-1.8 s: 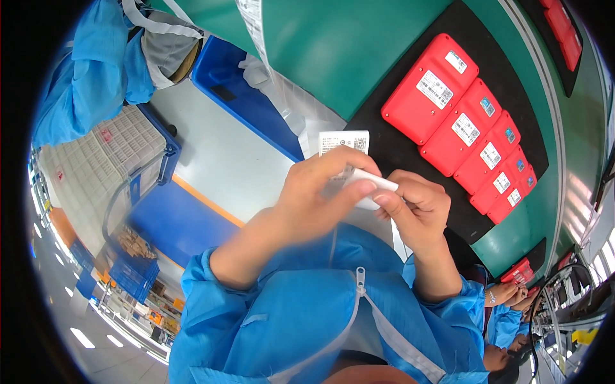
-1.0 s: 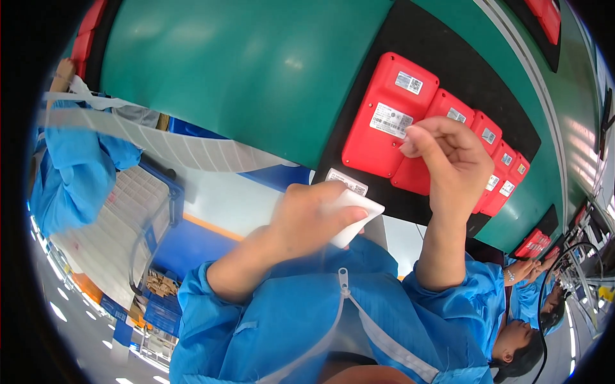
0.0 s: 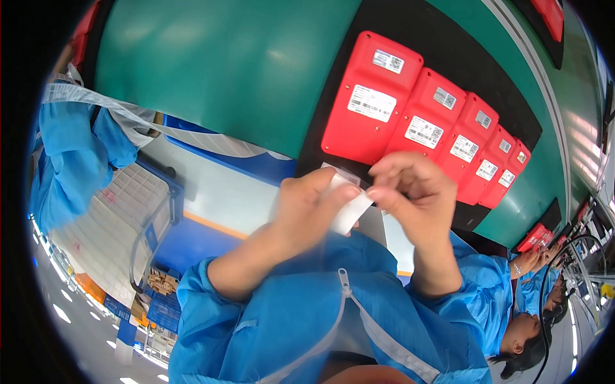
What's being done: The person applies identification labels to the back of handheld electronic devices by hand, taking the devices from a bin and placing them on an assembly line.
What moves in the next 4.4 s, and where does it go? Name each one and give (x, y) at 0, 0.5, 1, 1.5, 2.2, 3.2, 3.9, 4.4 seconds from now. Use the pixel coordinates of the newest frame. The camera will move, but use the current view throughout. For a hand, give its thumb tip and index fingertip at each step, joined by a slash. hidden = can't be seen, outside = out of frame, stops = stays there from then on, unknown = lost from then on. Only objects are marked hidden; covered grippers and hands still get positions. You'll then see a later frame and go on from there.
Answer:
long white strip of labels: (350, 205) (376, 210) (384, 212) (399, 217) (410, 210) (432, 224) (439, 222) (446, 226)
left hand: (355, 192)/(355, 189) (384, 216)/(384, 212) (385, 206)/(389, 201) (407, 207)/(402, 203) (414, 209)/(416, 201) (441, 229)/(435, 218) (442, 215)/(439, 211) (453, 222)/(445, 213)
right hand: (368, 187)/(380, 169) (437, 134)/(440, 131) (431, 128)/(434, 131) (417, 217)/(426, 203) (470, 152)/(471, 148) (484, 184)/(487, 180) (480, 165)/(482, 165) (460, 228)/(469, 216)

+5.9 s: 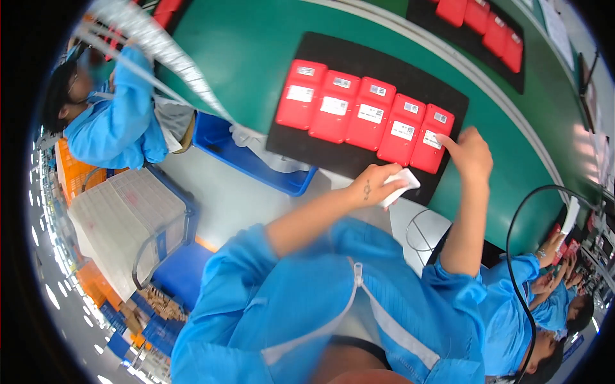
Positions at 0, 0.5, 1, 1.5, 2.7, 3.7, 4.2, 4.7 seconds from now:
long white strip of labels: (400, 184) (169, 184) (185, 177) (137, 245) (308, 113) (92, 288) (99, 282) (142, 281)
black tray of five red devices: (369, 113) (372, 121) (531, 193) (537, 255) stops
black tray of five red devices: (478, 24) (478, 24) (478, 24) (466, 27) (386, 113) (183, 235) stops
left hand: (406, 185)/(403, 184) (161, 180)/(167, 180) (178, 171)/(185, 171) (123, 241)/(128, 233) (314, 93)/(317, 92) (79, 296)/(64, 262) (129, 298)/(122, 303) (143, 321)/(147, 318)
right hand: (446, 142)/(463, 143) (306, 82)/(315, 60) (479, 146)/(484, 124) (497, 74)/(499, 82) (401, 171)/(443, 149) (59, 243)/(52, 229) (101, 304)/(96, 292) unknown

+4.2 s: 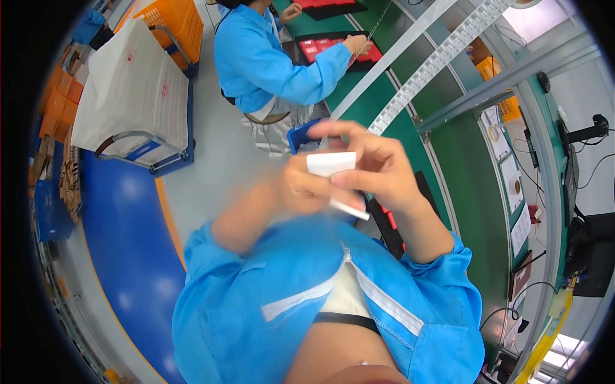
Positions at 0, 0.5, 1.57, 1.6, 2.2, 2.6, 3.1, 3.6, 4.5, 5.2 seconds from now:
long white strip of labels: (332, 168) (276, 190) (192, 116) (192, 118) (237, 106) (250, 85) (213, 97) (162, 211) (360, 100) (369, 199)
left hand: (345, 204)/(351, 202) (269, 218)/(269, 219) (173, 108)/(192, 106) (171, 100)/(189, 99) (234, 92)/(253, 86) (259, 51)/(266, 41) (229, 55)/(245, 55) (167, 164)/(191, 153) (379, 70)/(380, 70) (379, 196)/(378, 193)
right hand: (339, 184)/(354, 177) outside (363, 151)/(375, 144) (383, 142)/(398, 134) (391, 85)/(413, 93) (374, 116)/(376, 117) (329, 187)/(332, 184) (310, 150)/(313, 152) (372, 230)/(371, 225) (469, 271)/(466, 263)

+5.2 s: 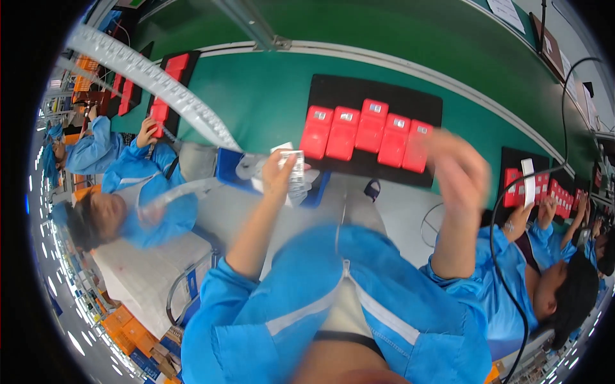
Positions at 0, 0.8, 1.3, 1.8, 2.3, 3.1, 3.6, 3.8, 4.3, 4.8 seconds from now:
long white strip of labels: (291, 168) (271, 175) (366, 191) (383, 196) (381, 188) (369, 189) (372, 189) (371, 186) (370, 187) (360, 182)
white barcode label: hidden hidden (368, 181) (420, 150) (417, 149) (411, 145) stops
white barcode label: hidden hidden hidden hidden hidden (371, 177) (388, 141) stops
left hand: (294, 155)/(295, 151) (286, 188)/(289, 178) (370, 189)/(369, 190) (384, 199)/(385, 194) (380, 187)/(382, 187) (375, 186)/(375, 184) (376, 191)/(377, 188) (373, 184)/(373, 182) (372, 182)/(371, 186) (366, 187)/(366, 184)
right hand: (450, 163)/(434, 152) (386, 122)/(385, 108) (379, 192)/(379, 183) (427, 148)/(430, 148) (424, 149)/(427, 149) (381, 185)/(384, 179) (398, 145)/(402, 145) (400, 142)/(403, 143) (398, 146)/(409, 144) (372, 170)/(372, 163)

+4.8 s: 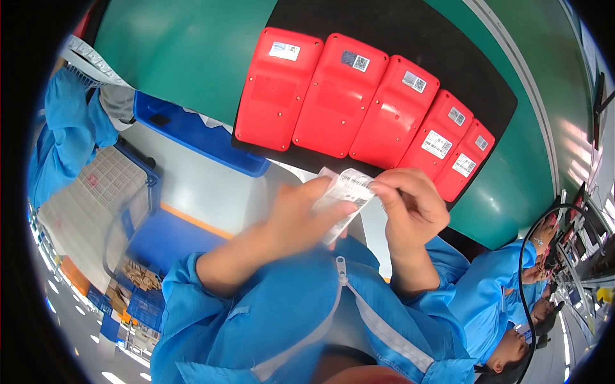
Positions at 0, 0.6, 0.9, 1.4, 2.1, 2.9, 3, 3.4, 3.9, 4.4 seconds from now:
long white strip of labels: (344, 197) (337, 200) (334, 200) (325, 192) (132, 207) (286, 175) (287, 176) (274, 186) (270, 184) (269, 181)
white barcode label: (354, 184) (394, 125) stops
white barcode label: hidden hidden hidden (329, 180) (344, 109) stops
white barcode label: hidden hidden hidden hidden hidden (282, 165) (280, 163) (304, 99) (289, 105) (294, 101)
left hand: (353, 212)/(353, 196) (341, 207)/(343, 198) (336, 207)/(339, 198) (328, 197)/(325, 193) (53, 248)/(64, 231) (289, 174)/(292, 170) (289, 173)/(297, 173) (279, 186)/(288, 182) (270, 190)/(279, 185) (274, 198)/(286, 197)
right hand: (376, 184)/(382, 175) (409, 125)/(415, 123) (412, 124)/(417, 122) (350, 188)/(363, 161) (371, 110)/(379, 109) (369, 116)/(392, 123) (312, 165)/(328, 150) (335, 116)/(344, 113) (323, 105)/(330, 103) (328, 105)/(349, 103)

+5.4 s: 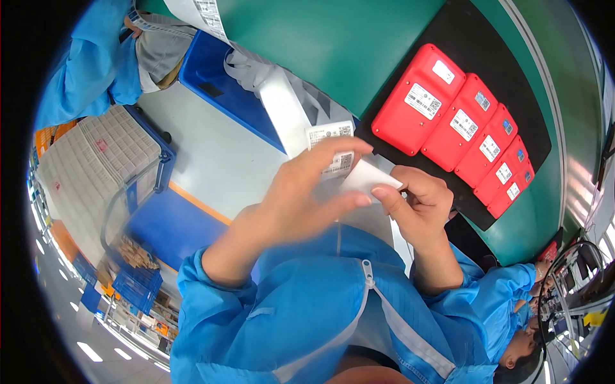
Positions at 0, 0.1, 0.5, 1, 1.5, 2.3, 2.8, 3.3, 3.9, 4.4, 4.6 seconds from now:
long white strip of labels: (360, 179) (345, 171) (358, 166) (364, 159) (358, 176) (366, 181) (389, 190) (405, 202) (408, 203) (424, 203) (425, 209)
left hand: (359, 189)/(360, 152) (357, 177)/(363, 151) (358, 154)/(351, 159) (361, 141)/(358, 142) (369, 180)/(369, 159) (370, 176)/(370, 167) (401, 178)/(400, 175) (411, 198)/(411, 193) (413, 195)/(409, 192) (434, 199)/(430, 192) (431, 213)/(431, 203)
right hand: (372, 189)/(383, 193) (368, 191)/(378, 195) (406, 151)/(402, 152) (388, 153)/(395, 144) (434, 142)/(442, 139) (427, 111)/(435, 117) (411, 184)/(421, 175) (464, 136)/(466, 135) (454, 128)/(462, 138) (445, 197)/(453, 189) (483, 164)/(487, 161)

